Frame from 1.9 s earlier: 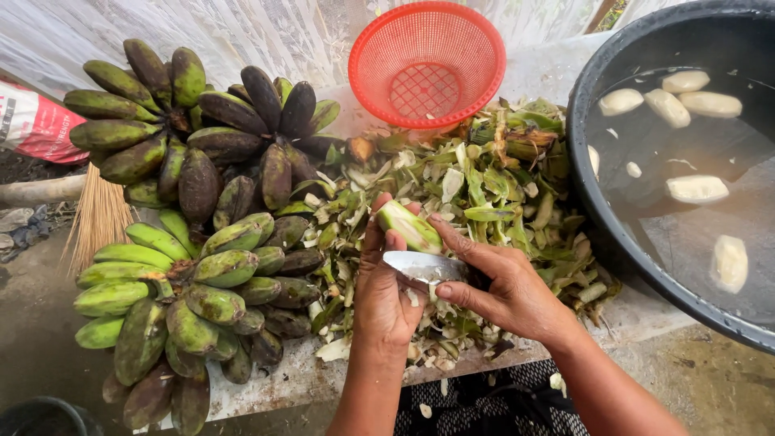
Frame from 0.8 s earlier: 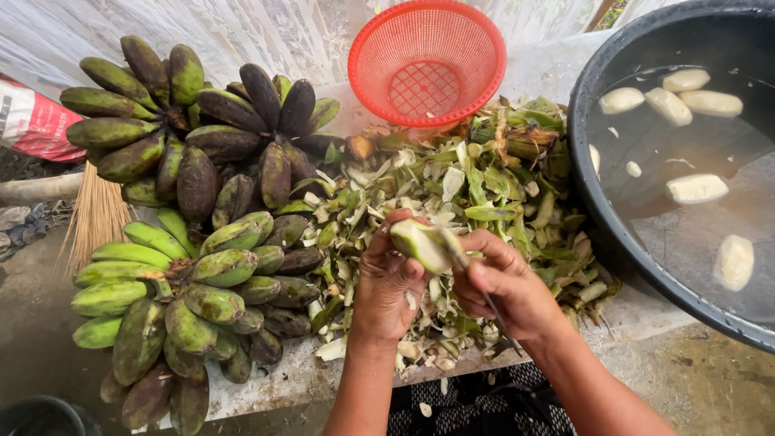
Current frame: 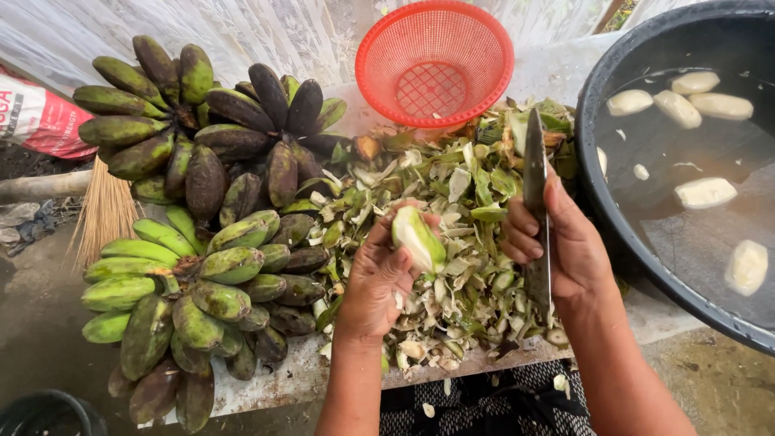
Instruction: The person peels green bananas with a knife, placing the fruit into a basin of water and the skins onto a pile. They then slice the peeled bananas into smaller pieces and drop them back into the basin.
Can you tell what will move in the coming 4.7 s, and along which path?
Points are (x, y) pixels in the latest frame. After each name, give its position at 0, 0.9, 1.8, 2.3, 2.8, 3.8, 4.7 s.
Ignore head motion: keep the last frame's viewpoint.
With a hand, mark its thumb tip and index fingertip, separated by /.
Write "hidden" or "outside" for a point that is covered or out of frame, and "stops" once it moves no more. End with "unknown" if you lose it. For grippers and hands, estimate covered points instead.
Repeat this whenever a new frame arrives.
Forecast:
short green banana with pale flesh: (418, 239) (411, 224) (420, 236) (420, 232) (420, 238) (415, 238) (427, 245)
steel knife with dark handle: (536, 212) (455, 267) (480, 275) (457, 267) (460, 279) (470, 277) (487, 285)
left hand: (405, 252)/(411, 206) (398, 235)/(404, 198) (412, 255)/(401, 203) (410, 254)/(404, 201) (428, 263)/(406, 210) (410, 259)/(402, 206) (426, 265)/(414, 218)
right hand: (558, 189)/(519, 160) (452, 284)/(442, 237) (483, 247)/(454, 218) (453, 285)/(441, 217) (454, 284)/(440, 235) (471, 294)/(446, 238) (485, 280)/(447, 241)

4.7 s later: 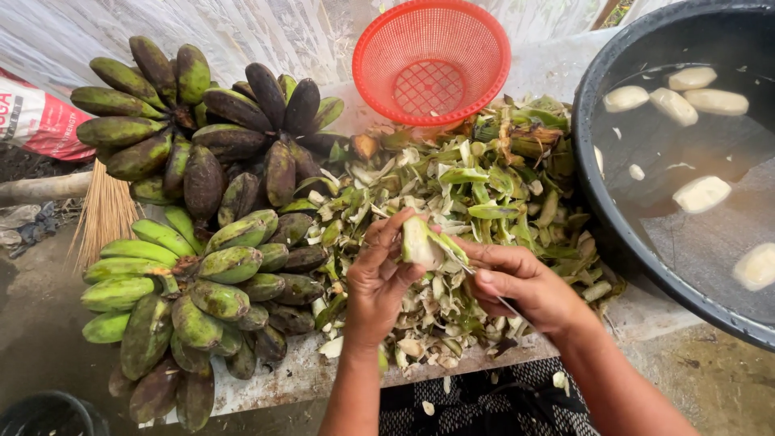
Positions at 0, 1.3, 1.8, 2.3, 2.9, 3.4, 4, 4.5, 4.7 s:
short green banana with pale flesh: (421, 243) (444, 255) (410, 239) (430, 246) (432, 261) (410, 225) (416, 228) (447, 255) (428, 229)
steel knife with dark handle: (482, 282) (486, 269) (493, 262) (478, 287) (486, 276) (495, 240) (471, 268) (494, 267) (506, 266)
left hand: (421, 263)/(409, 216) (464, 281)/(444, 237) (408, 258)/(395, 216) (447, 271)/(422, 224) (445, 284)/(421, 244) (389, 232)/(388, 192) (402, 238)/(399, 196) (426, 262)/(423, 217) (418, 249)/(409, 203)
right hand: (479, 277)/(442, 239) (487, 250)/(456, 218) (498, 252)/(474, 200) (471, 273)/(445, 232) (472, 243)/(457, 210) (484, 255)/(482, 208) (460, 282)/(450, 230) (486, 229)/(470, 221) (496, 237)/(479, 207)

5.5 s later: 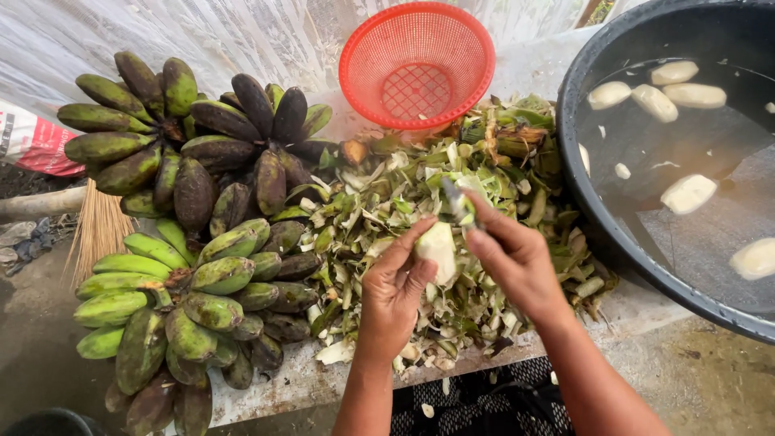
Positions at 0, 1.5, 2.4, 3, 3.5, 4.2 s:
short green banana with pale flesh: (436, 252) (419, 250) (410, 241) (388, 229) (403, 231) (400, 231)
steel knife with dark handle: (477, 230) (483, 265) (462, 280) (487, 259) (466, 270) (447, 276)
left hand: (431, 261)/(434, 227) (427, 264)/(416, 247) (411, 258)/(394, 239) (370, 239)/(366, 216) (391, 244)/(382, 218) (380, 234)/(389, 200)
right hand: (467, 239)/(464, 197) (479, 226)/(447, 227) (444, 262)/(424, 221) (474, 240)/(476, 198) (452, 262)/(436, 225) (434, 297)/(432, 224)

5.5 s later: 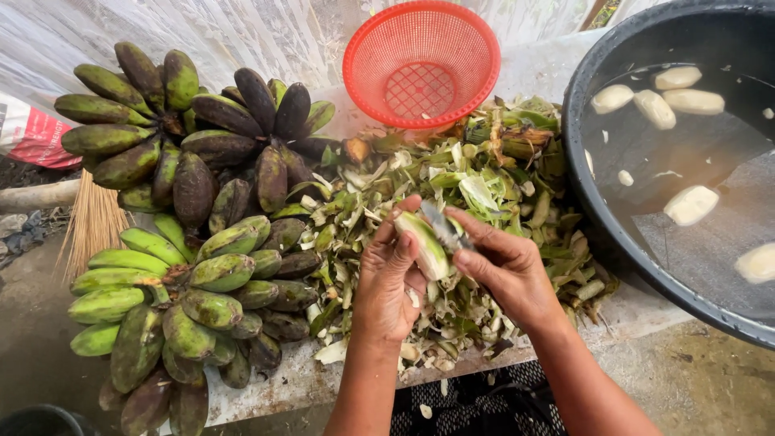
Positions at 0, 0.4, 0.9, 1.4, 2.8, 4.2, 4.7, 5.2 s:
short green banana with pale flesh: (420, 243) (407, 234) (412, 236) (425, 252) (428, 245) (402, 231) (414, 234) (390, 235)
steel knife with dark handle: (466, 248) (465, 256) (454, 266) (481, 275) (474, 271) (441, 270) (460, 262) (501, 228)
left hand: (407, 239)/(417, 204) (385, 230)/(394, 196) (394, 239)/(401, 202) (414, 246)/(416, 216) (432, 259)/(419, 219) (379, 234)/(397, 205) (410, 242)/(404, 202) (367, 236)/(376, 198)
right hand: (464, 255)/(457, 219) (459, 266)/(467, 194) (444, 281)/(437, 237) (470, 237)/(451, 205) (475, 249)/(452, 237) (434, 293)/(428, 242) (451, 263)/(443, 228) (495, 227)/(508, 181)

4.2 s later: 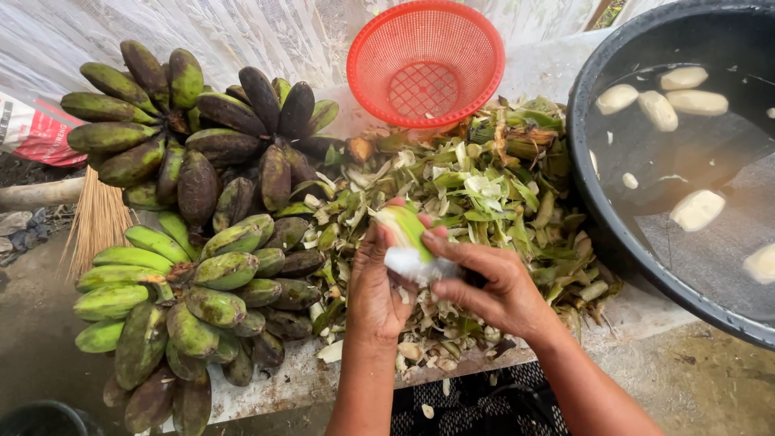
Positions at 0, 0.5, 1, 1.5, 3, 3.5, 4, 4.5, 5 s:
short green banana with pale flesh: (404, 231) (417, 234) (393, 235) (411, 233) (414, 222) (415, 233) (416, 209) (418, 213) (416, 206)
steel knife with dark handle: (443, 270) (463, 262) (504, 229) (450, 281) (452, 256) (509, 199) (439, 239) (499, 210) (444, 235)
left hand: (382, 234)/(400, 205) (413, 242)/(407, 202) (370, 235)/(379, 198) (393, 239)/(406, 199) (393, 221)/(408, 190) (396, 223)/(418, 194) (393, 206)/(409, 176) (393, 210)/(413, 178) (392, 194)/(412, 173)
right hand: (437, 293)/(431, 242) (453, 263)/(446, 229) (497, 227)/(512, 182) (439, 302)/(431, 237) (443, 272)/(432, 228) (508, 186)/(500, 190) (428, 258)/(432, 182) (500, 181)/(469, 158) (432, 254)/(434, 167)

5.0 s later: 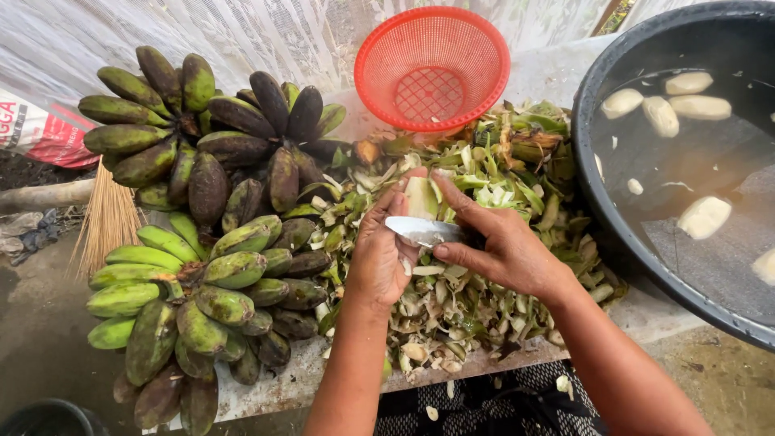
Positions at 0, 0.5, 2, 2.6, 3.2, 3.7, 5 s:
steel knife with dark handle: (448, 235) (444, 210) (446, 237) (491, 177) (471, 194) (449, 228) (442, 253)
left hand: (397, 195)/(416, 174) (394, 197)/(407, 171) (386, 185)/(411, 167) (390, 193)/(421, 172) (382, 175)/(414, 161) (399, 176)/(426, 168) (409, 184)/(425, 175)
right hand: (435, 253)/(438, 168) (428, 226)/(424, 175) (437, 257)/(425, 192) (498, 195)/(479, 153) (465, 201)/(469, 214) (448, 232)/(452, 240) (440, 259)/(449, 254)

